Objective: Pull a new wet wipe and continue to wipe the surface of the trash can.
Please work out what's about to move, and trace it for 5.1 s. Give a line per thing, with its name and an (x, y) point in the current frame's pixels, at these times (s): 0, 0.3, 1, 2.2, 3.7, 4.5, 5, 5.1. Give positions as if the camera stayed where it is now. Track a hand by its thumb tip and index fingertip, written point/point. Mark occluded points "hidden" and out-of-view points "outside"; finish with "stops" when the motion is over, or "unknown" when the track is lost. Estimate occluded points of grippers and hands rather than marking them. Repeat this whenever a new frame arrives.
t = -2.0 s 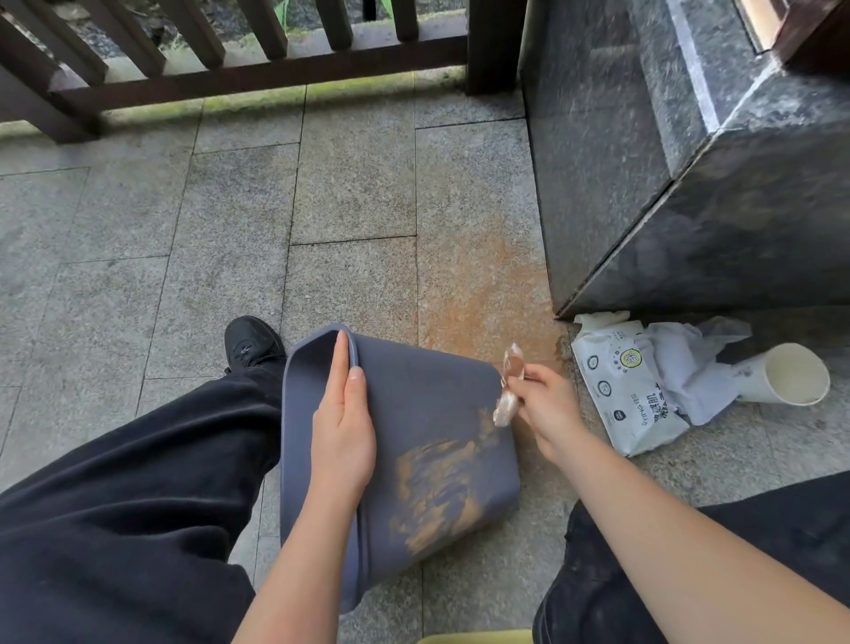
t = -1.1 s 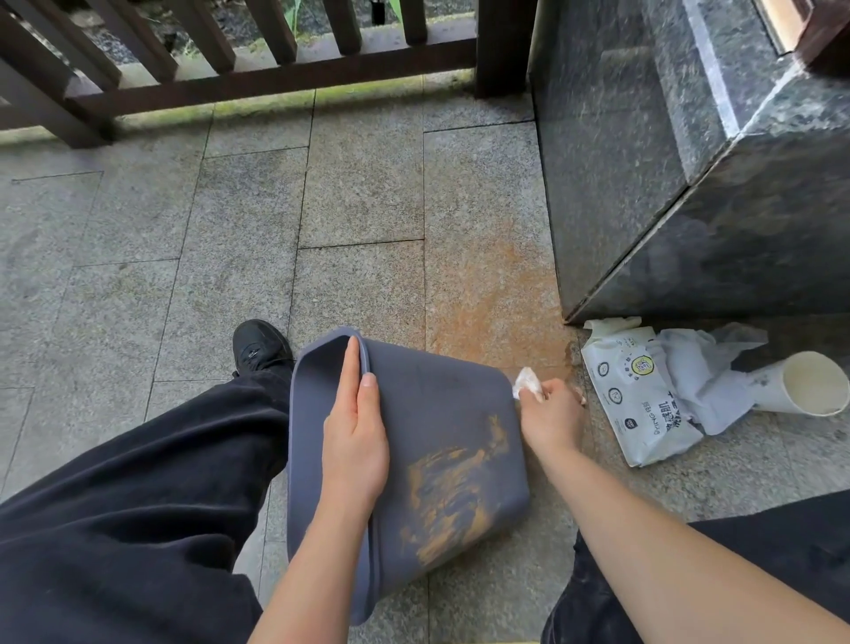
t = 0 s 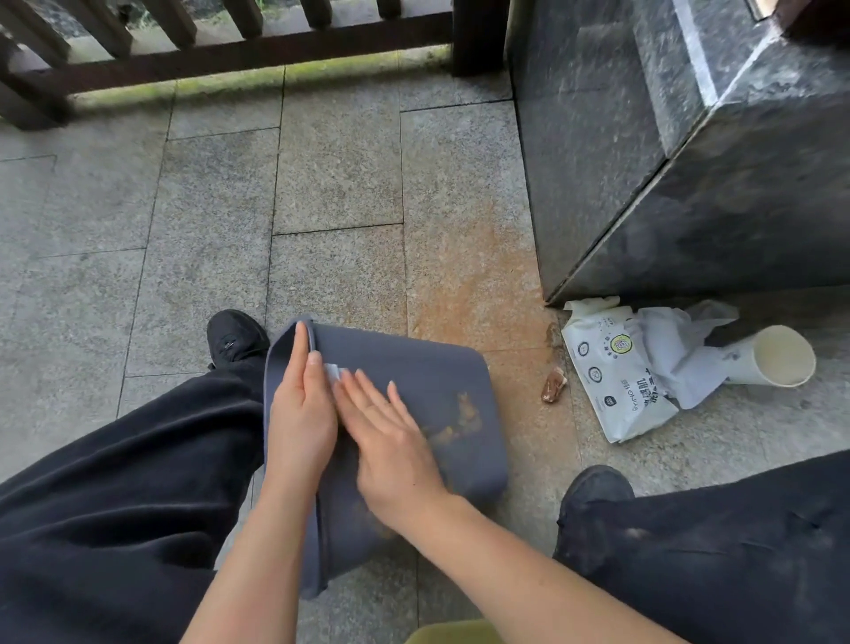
gray-blue plastic trash can: (385, 438) (384, 432) (380, 419) (385, 412) (387, 422) (385, 428) (395, 422) (394, 424)
white wet wipe with brown stains: (333, 374) (481, 362) (455, 366) (446, 378) (427, 366) (500, 364) (503, 376) (498, 374)
right hand: (367, 440)/(338, 378) (495, 401)/(485, 350) (478, 416)/(458, 358) (475, 434)/(465, 362) (457, 434)/(437, 356) (518, 397)/(497, 359) (528, 349)/(515, 342) (517, 356)/(517, 346)

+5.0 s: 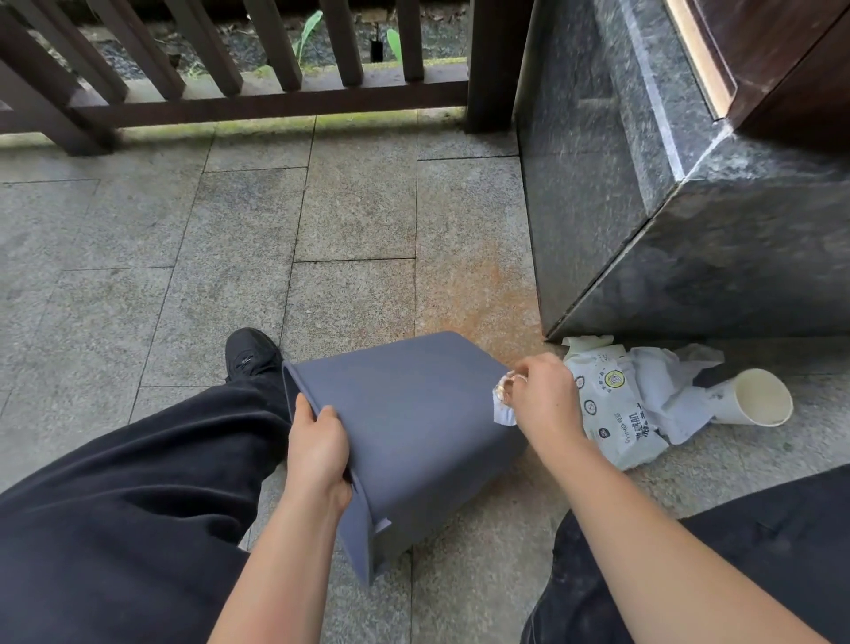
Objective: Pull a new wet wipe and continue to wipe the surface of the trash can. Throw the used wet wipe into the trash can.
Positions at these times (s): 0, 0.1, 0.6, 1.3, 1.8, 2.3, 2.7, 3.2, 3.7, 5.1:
gray-blue plastic trash can: (405, 436) (404, 437) (405, 428) (401, 437) (403, 430) (413, 412) (413, 401) (413, 410) (379, 376) (448, 329)
white wet wipe with brown stains: (505, 400) (501, 397) (382, 467) (450, 415) (477, 431) (449, 406) (429, 418) (400, 436) (562, 410) (527, 254)
crumpled brown-soaked wipe: (552, 413) (552, 413) (552, 413) (552, 413) (552, 413) (552, 413) (552, 413) (552, 413) (550, 415) (513, 267)
left hand: (334, 416)/(337, 384) (334, 414)/(339, 382) (329, 412)/(334, 383) (322, 422)/(319, 394) (337, 400)/(319, 368) (369, 387)/(355, 347) (378, 393)/(380, 349) (381, 397)/(361, 348) (418, 410)/(416, 344) (382, 359)/(389, 353)
right hand: (528, 376)/(516, 369) (518, 381)/(518, 373) (396, 466)/(379, 429) (482, 437)/(456, 400) (504, 454)/(479, 418) (478, 422)/(458, 383) (415, 465)/(381, 431) (426, 447)/(400, 411) (569, 426)/(559, 412) (523, 266)/(532, 255)

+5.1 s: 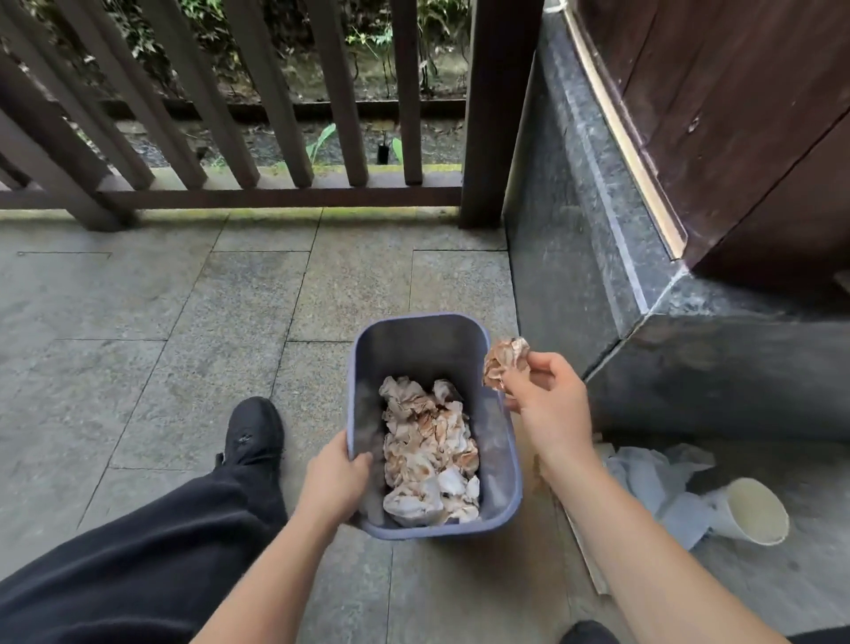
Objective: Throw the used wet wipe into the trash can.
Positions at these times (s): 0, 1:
gray-blue plastic trash can: (433, 425) (477, 277)
white wet wipe with brown stains: (510, 359) (515, 297)
crumpled brown-soaked wipe: (497, 370) (505, 305)
left hand: (364, 455)/(372, 449) (434, 322)/(423, 288)
right hand: (506, 371)/(514, 360) (514, 305)/(521, 296)

